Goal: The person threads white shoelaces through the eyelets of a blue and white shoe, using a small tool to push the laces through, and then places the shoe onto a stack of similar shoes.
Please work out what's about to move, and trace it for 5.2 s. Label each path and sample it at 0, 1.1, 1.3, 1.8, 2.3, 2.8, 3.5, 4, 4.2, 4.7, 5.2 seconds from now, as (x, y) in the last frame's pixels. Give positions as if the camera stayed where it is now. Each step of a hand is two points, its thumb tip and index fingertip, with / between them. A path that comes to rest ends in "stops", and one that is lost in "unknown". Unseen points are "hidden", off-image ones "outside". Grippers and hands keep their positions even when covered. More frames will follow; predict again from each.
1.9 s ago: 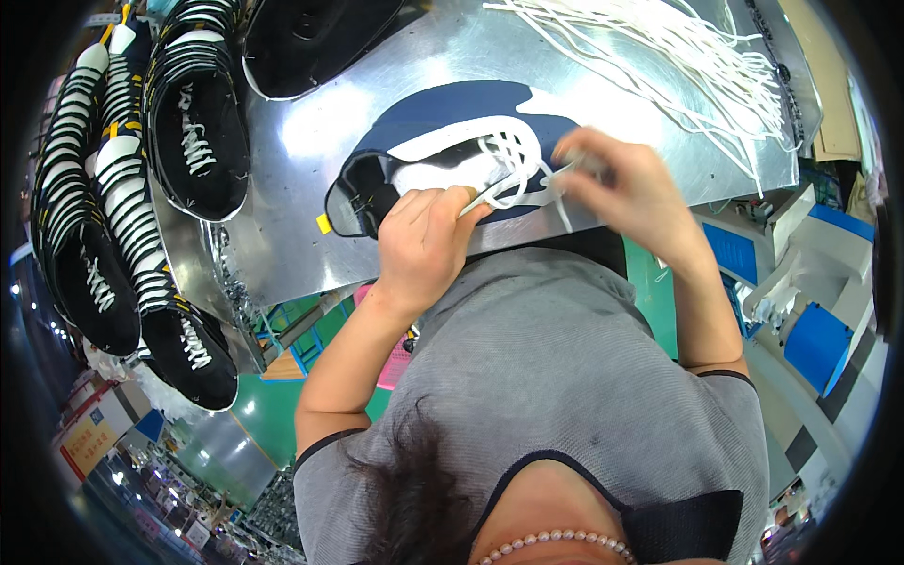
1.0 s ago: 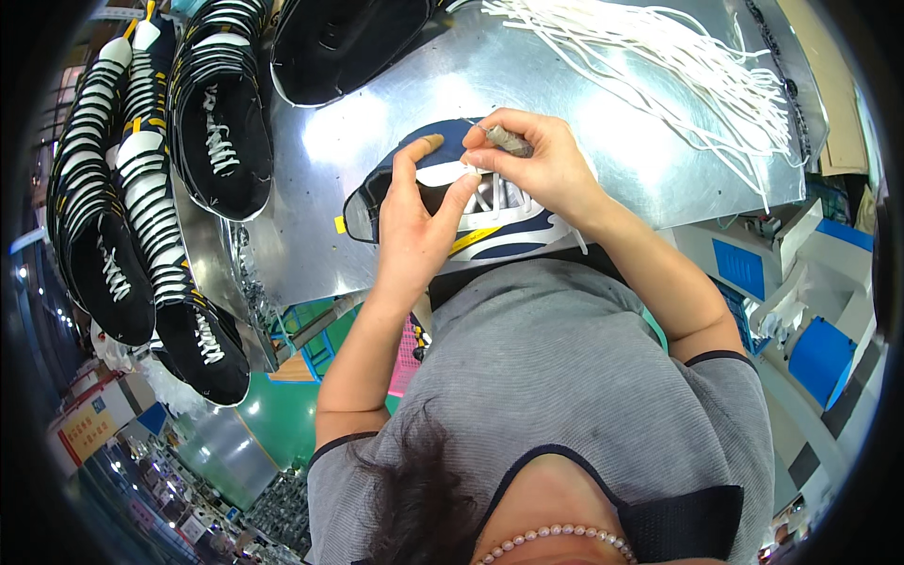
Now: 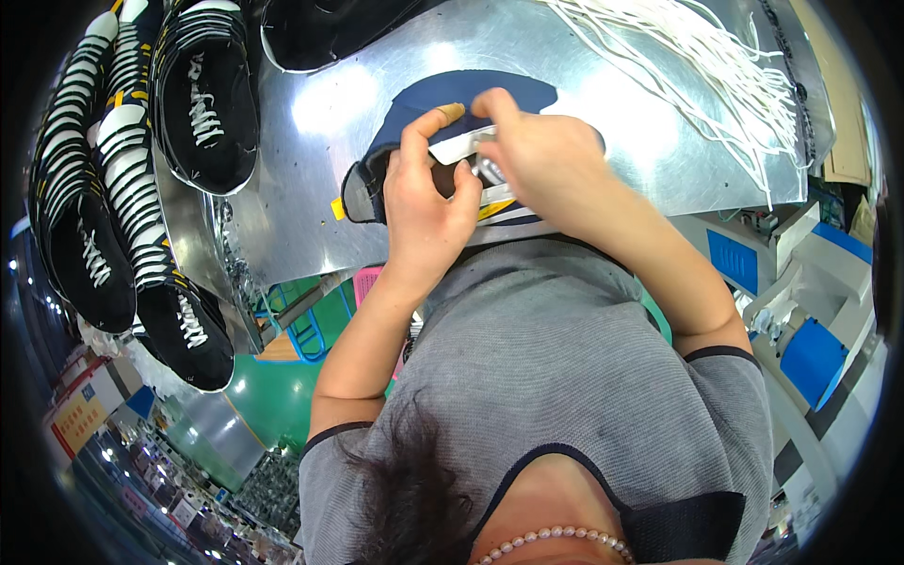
blue and white shoe upper: (459, 148) (455, 87) (458, 98) (465, 114) (457, 113) (461, 113) (474, 119) (473, 112) (475, 102) (492, 105) (489, 100)
white shoelace: (489, 169) (493, 106) (496, 104) (529, 121) (509, 95) (493, 93) (530, 100) (497, 162) (501, 144) (495, 168) (488, 162)
small lacing awl: hidden (584, 204) (544, 136) (569, 153) (551, 81) (547, 157) (583, 109) (547, 238) (548, 150) (527, 270) (520, 272)
left hand: (462, 165)/(450, 118) (471, 125)/(457, 113) (496, 150)/(480, 139) (481, 144)/(467, 124) (498, 147)/(469, 123) (490, 143)/(458, 129) (505, 156)/(480, 142) (496, 143)/(459, 116) (485, 145)/(460, 123) (479, 166)/(475, 160) (474, 162)/(466, 151)
right hand: (491, 152)/(498, 123) (561, 220)/(554, 199) (515, 143)/(521, 132) (532, 168)/(526, 157) (520, 75)/(517, 61) (534, 154)/(542, 150) (552, 109)/(544, 82) (544, 243)/(545, 227) (522, 159)/(521, 149) (510, 288)/(503, 275) (507, 291)/(497, 266)

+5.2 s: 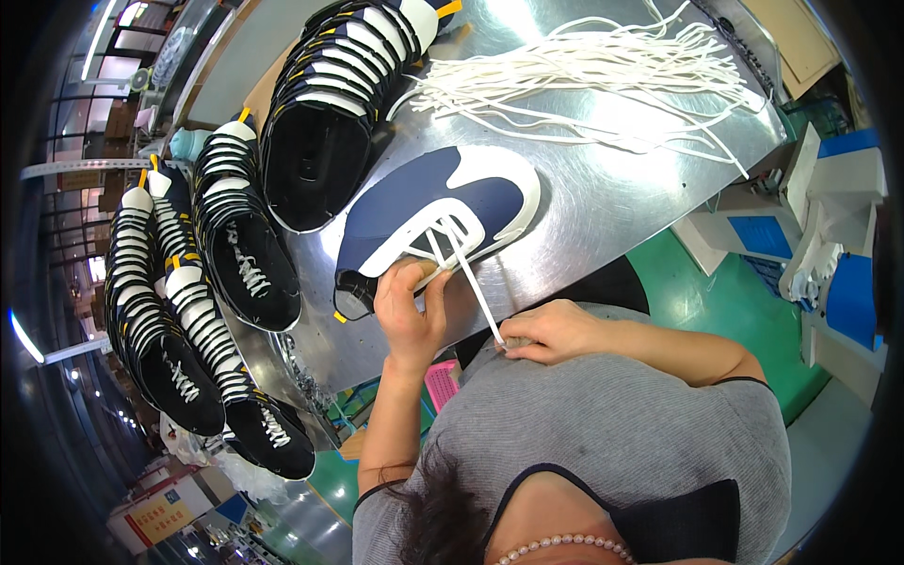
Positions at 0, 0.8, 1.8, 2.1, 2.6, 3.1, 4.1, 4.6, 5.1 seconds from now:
blue and white shoe upper: (435, 222) (438, 220) (436, 224) (438, 225) (425, 231) (430, 231) (435, 246) (440, 258) (457, 252)
white shoelace: (465, 263) (463, 265) (455, 262) (453, 248) (446, 216) (455, 219) (465, 256) (487, 279) (483, 260)
small lacing awl: (517, 343) (512, 353) (484, 336) (479, 291) (478, 194) (504, 241) (550, 239) (474, 233) (473, 215)
left hand: (444, 271)/(427, 270) (447, 273)/(430, 270) (441, 253)/(425, 241) (444, 254)/(426, 240) (460, 252)/(433, 240) (462, 243)/(434, 240) (459, 273)/(447, 278) (468, 289)/(461, 288) (472, 287)/(453, 278)
right hand: (508, 362)/(497, 343) (507, 367)/(500, 352) (472, 358)/(462, 335) (462, 307)/(453, 284) (452, 209)/(453, 195) (490, 242)/(499, 229) (525, 263)/(525, 240) (478, 255)/(469, 239) unknown

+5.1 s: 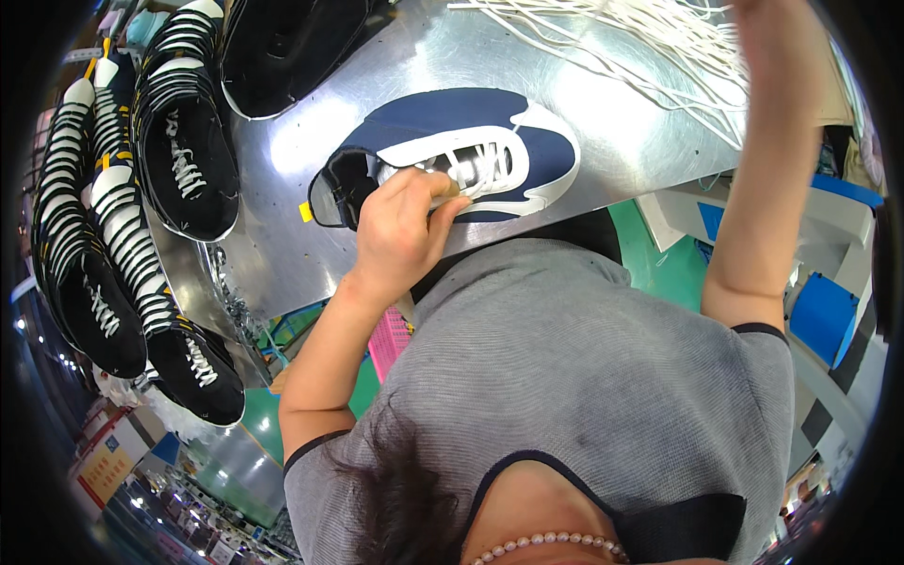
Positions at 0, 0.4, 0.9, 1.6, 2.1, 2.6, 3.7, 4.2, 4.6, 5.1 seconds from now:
blue and white shoe upper: (449, 155) (433, 168) (425, 160) (427, 156) (433, 156) (426, 156) (442, 163) (448, 138) (446, 135) (438, 140)
white shoelace: (480, 169) (464, 160) (468, 165) (466, 175) (464, 174) (457, 169) (454, 144) (449, 180) (465, 144) (466, 146)
small lacing awl: (479, 116) (488, 94) (474, 102) (476, 137) (478, 136) hidden (481, 163) (492, 303) (560, 159) (510, 171)
left hand: (458, 201)/(443, 184) (414, 139)/(391, 111) (435, 136)/(402, 116) (444, 151)/(404, 118) (438, 153)/(396, 118) (422, 153)/(396, 122) (442, 159)/(409, 112) (412, 101)/(399, 89) (440, 183)/(415, 144) (432, 174)/(424, 158)

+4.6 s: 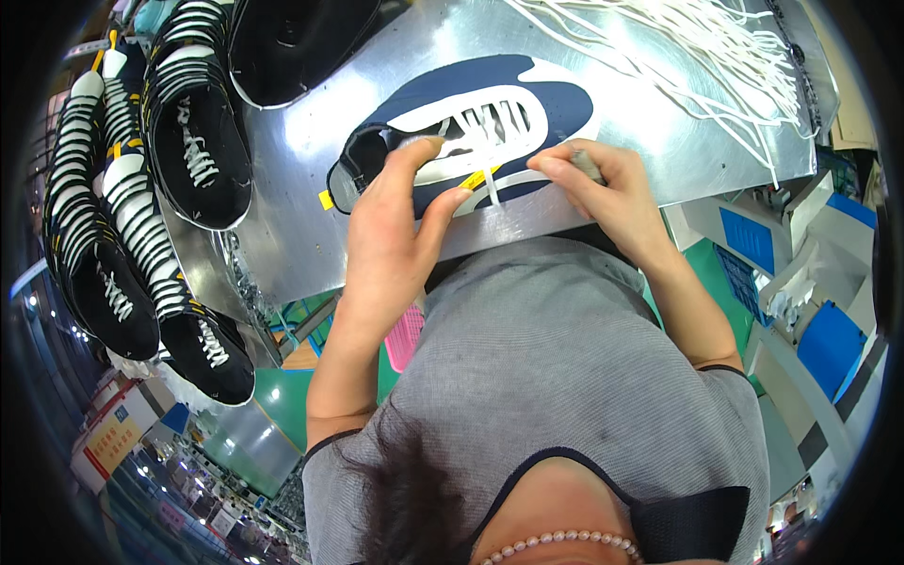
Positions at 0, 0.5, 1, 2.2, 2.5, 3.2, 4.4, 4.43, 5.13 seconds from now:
blue and white shoe upper: (463, 134) (455, 138) (451, 140) (450, 135) (449, 146) (445, 130) (230, 205) (221, 194) (207, 113)
white shoelace: (483, 144) (484, 146) (474, 128) (477, 128) (474, 136) (487, 125) (227, 239) (219, 220) (196, 115)
small lacing awl: (583, 167) (529, 173) (514, 132) (531, 64) (487, 66) (517, 157) (451, 109) (455, 107) (538, 65)
left hand: (454, 184)/(429, 142) (447, 173)/(439, 155) (462, 172)/(446, 154) (457, 183)/(437, 145) (463, 203)/(432, 153) (424, 204)/(370, 172) (241, 156)/(231, 150) (228, 150)/(220, 147) (222, 29)/(211, 30)
right hand: (535, 173)/(529, 171) (497, 177)/(502, 170) (472, 140)/(478, 141) (525, 85)/(524, 84) (480, 73)/(487, 65) (506, 160)/(508, 142) (427, 138)/(433, 138) (429, 140)/(433, 140) (506, 70)/(512, 61)

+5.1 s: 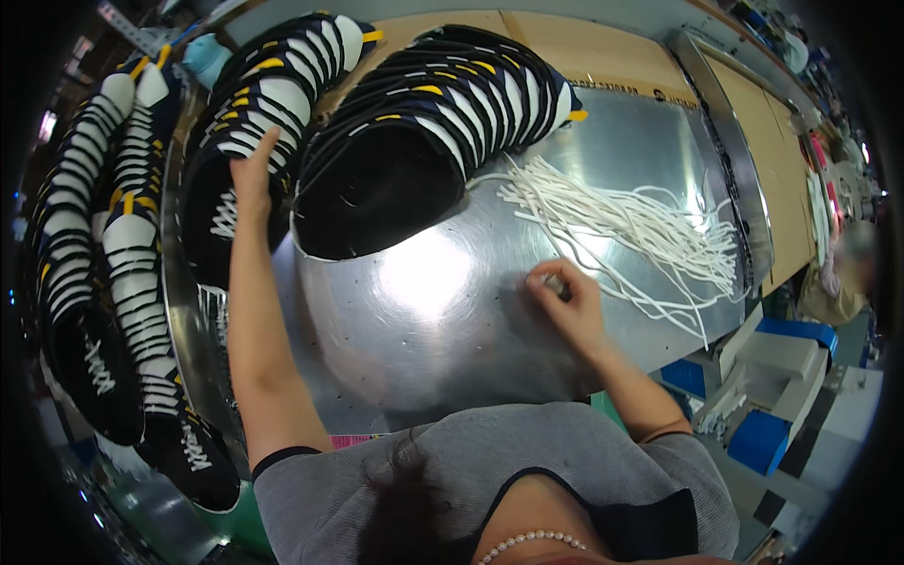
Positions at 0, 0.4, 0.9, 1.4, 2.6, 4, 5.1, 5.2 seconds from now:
white shoelace: (226, 215) (226, 200) stops
small lacing awl: (554, 284) (528, 177) (705, 288) hidden (541, 339) (511, 348) (563, 282) (567, 283)
blue and white shoe upper: (379, 188) (379, 188) (329, 282) (435, 367) (459, 338) (448, 387) (459, 338) (448, 332)
white shoelace: hidden hidden (623, 378) (665, 394) (555, 391) (539, 409) (521, 394) (521, 394)
left hand: (273, 128)/(257, 117) (261, 134)/(249, 131) (252, 290)/(239, 282) (505, 379)/(514, 362) (461, 330)/(477, 314) (498, 368)/(500, 343) (459, 379)/(451, 359) (447, 364)/(437, 350)
right hand: (530, 284)/(534, 275) (525, 184)/(529, 173) (690, 307)/(667, 282) (807, 442)/(802, 437) (519, 343)/(508, 339) (509, 357)/(516, 342) (546, 292)/(532, 272) (554, 286)/(550, 268)

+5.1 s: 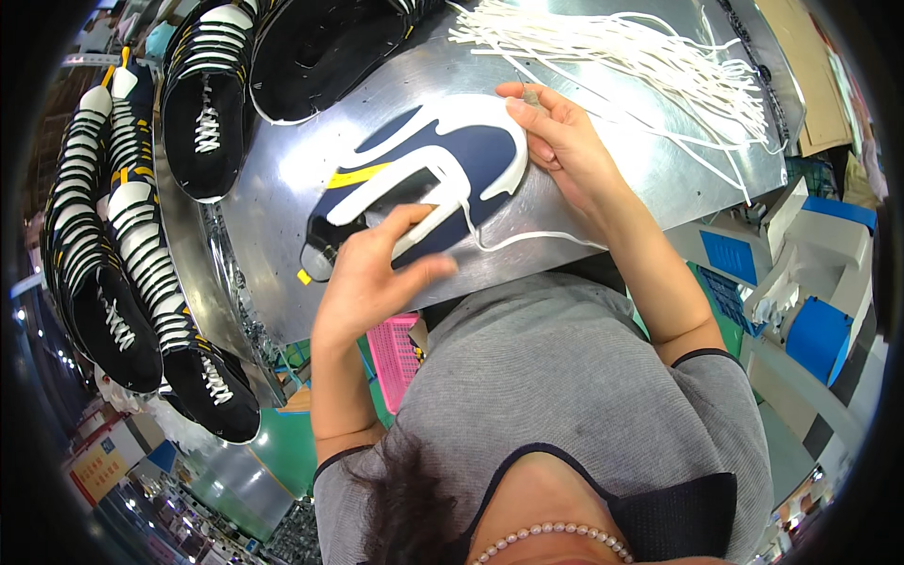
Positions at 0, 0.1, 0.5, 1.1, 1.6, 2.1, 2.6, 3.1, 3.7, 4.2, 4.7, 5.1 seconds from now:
small lacing awl: (531, 99) (541, 103) (498, 171) (566, 250) (609, 233) (507, 152) (518, 209) (500, 202) (624, 118) (559, 121) (560, 115) (578, 134)
blue and white shoe upper: (421, 181) (408, 177) (393, 142) (352, 112) (432, 194) (431, 198) (434, 194) (437, 196) (447, 191) (442, 182) (449, 175) (453, 173)
white shoelace: (508, 240) (508, 240) (457, 167) (463, 195) (511, 234) (503, 196) (491, 145) (478, 148) (517, 221) (502, 265) (496, 239) (486, 231)
left hand: (431, 231)/(422, 211) (416, 216)/(402, 202) (416, 193)/(409, 178) (352, 180)/(334, 159) (443, 222)/(433, 201) (459, 207)/(446, 190) (469, 183)/(448, 192) (470, 211)/(464, 194) (454, 245)/(474, 220) (478, 205)/(476, 204) (457, 176)/(456, 172) (402, 171)/(397, 169)
right hand: (509, 109)/(496, 98) (522, 105)/(518, 93) (461, 187)/(464, 166) (549, 269)/(556, 258) (578, 267)/(570, 254) (472, 169)/(474, 160) (512, 209)/(514, 204) (498, 201)/(509, 192) (587, 142)/(586, 127) (515, 141)/(527, 114) (534, 116)/(528, 115) (544, 154)/(552, 130)

